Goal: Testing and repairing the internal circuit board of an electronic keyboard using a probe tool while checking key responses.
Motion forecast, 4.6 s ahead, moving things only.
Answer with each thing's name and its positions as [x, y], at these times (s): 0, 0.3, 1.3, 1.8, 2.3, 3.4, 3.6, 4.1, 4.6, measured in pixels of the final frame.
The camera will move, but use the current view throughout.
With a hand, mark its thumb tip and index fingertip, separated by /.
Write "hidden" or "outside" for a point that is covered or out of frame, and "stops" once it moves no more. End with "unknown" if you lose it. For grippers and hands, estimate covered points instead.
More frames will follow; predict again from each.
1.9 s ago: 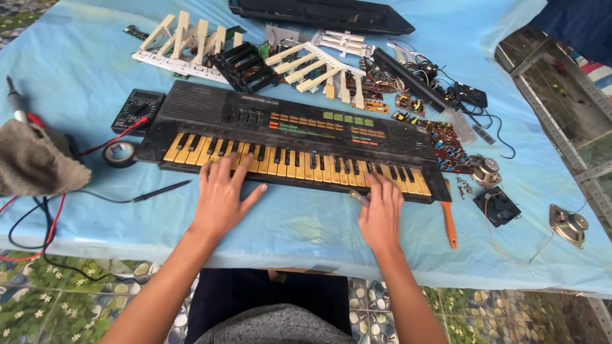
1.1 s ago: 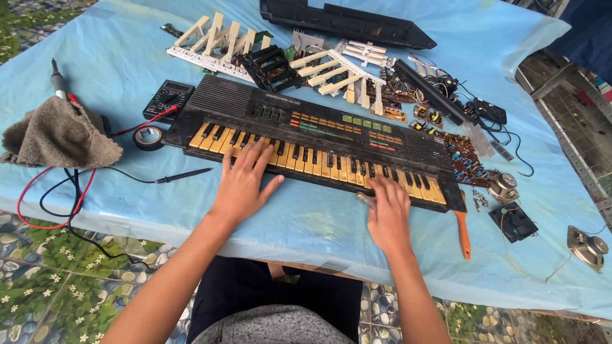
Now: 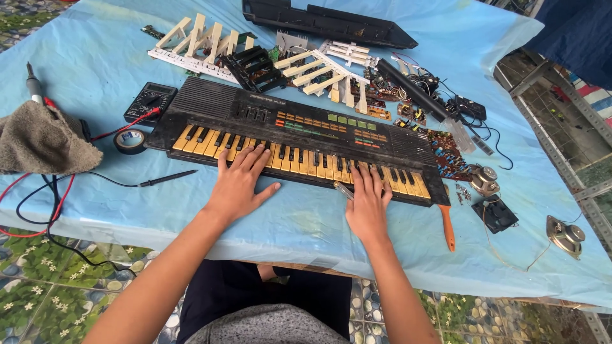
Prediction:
clear-handled tester screwdriver: [345, 191] [345, 192] hidden hidden hidden [410, 123] [431, 125] [425, 129] [420, 130]
left hand: [280, 186]/[268, 153] [280, 188]/[270, 156] [306, 153]/[305, 153] [313, 160]/[310, 149] [316, 168]/[312, 155] [308, 167]/[311, 146] [307, 168]/[310, 148] [305, 167]/[307, 151] [306, 166]/[309, 154]

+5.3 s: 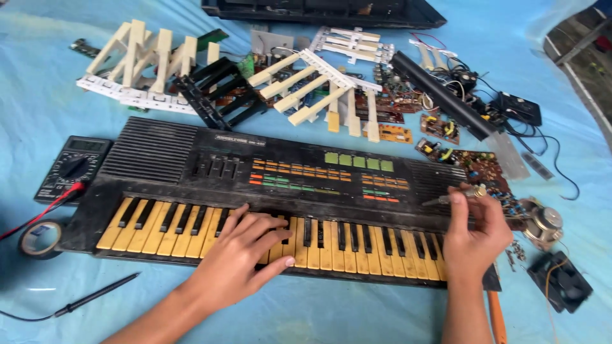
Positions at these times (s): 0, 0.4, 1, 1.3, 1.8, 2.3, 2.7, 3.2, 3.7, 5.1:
clear-handled tester screwdriver: [454, 197] [454, 200] [458, 199] [459, 198] [467, 197] [458, 196] [459, 199] [455, 201] [453, 202] [446, 198]
right hand: [456, 193]/[462, 201] [458, 196]/[469, 207] [464, 196]/[467, 197] [465, 196]/[469, 195] [467, 195]/[473, 194] [459, 195]/[463, 192] [461, 198]/[467, 199] [458, 200]/[463, 200] [457, 200]/[464, 197] [442, 202]/[453, 188]

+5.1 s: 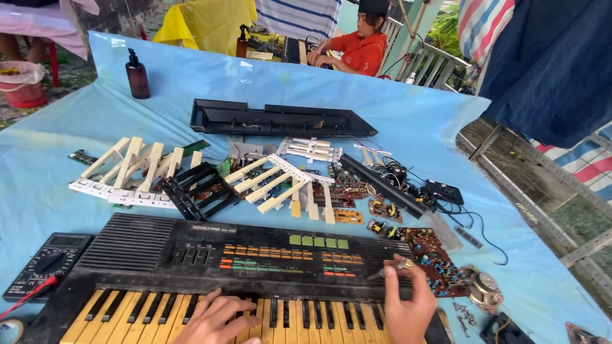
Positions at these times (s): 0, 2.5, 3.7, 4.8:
right hand: [388, 273]/[395, 260] [390, 267]/[408, 254] [404, 272]/[415, 255] [404, 272]/[415, 252]

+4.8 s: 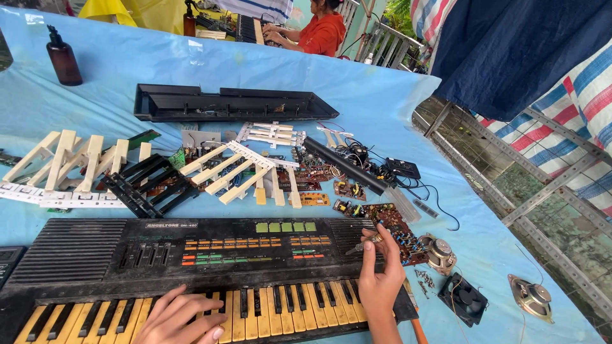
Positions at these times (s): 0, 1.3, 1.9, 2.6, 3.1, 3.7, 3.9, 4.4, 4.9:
right hand: [367, 246]/[376, 226] [361, 247]/[371, 230] [352, 248]/[358, 240] [362, 247]/[361, 240] [358, 248]/[365, 236] [360, 248]/[369, 237] [362, 250]/[370, 237] [360, 247]/[376, 235] [361, 249]/[376, 236]

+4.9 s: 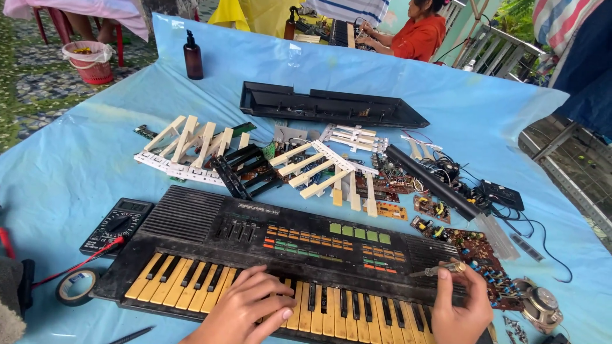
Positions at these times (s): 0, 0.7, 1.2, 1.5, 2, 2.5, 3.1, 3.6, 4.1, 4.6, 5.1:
clear-handled tester screwdriver: [438, 270] [443, 273] [452, 273] [451, 273] [448, 273] [441, 275] [428, 276] [390, 285] stops
left hand: [287, 308]/[296, 306] [287, 317]/[296, 298] [287, 316]/[295, 295] [287, 317]/[295, 295] [287, 318]/[295, 296] [292, 325]/[299, 303] [296, 339]/[306, 305] stops
right hand: [442, 275]/[462, 264] [452, 276]/[471, 259] [457, 273]/[477, 268] [459, 271]/[478, 267] [450, 270]/[461, 270] [439, 270]/[445, 270] [428, 273]/[440, 268] [391, 286]/[400, 269] [383, 287]/[395, 269] stops

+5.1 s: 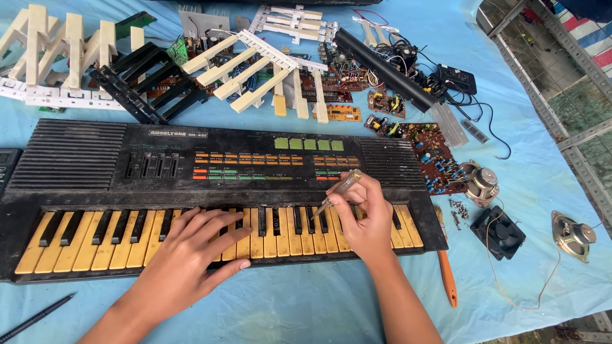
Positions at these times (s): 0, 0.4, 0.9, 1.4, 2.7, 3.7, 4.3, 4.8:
right hand: [333, 197]/[344, 177] [333, 197]/[345, 177] [336, 195]/[349, 175] [338, 194]/[351, 174] [334, 195]/[348, 175] [333, 204]/[333, 185] [338, 204]/[340, 187] [335, 200]/[336, 181]

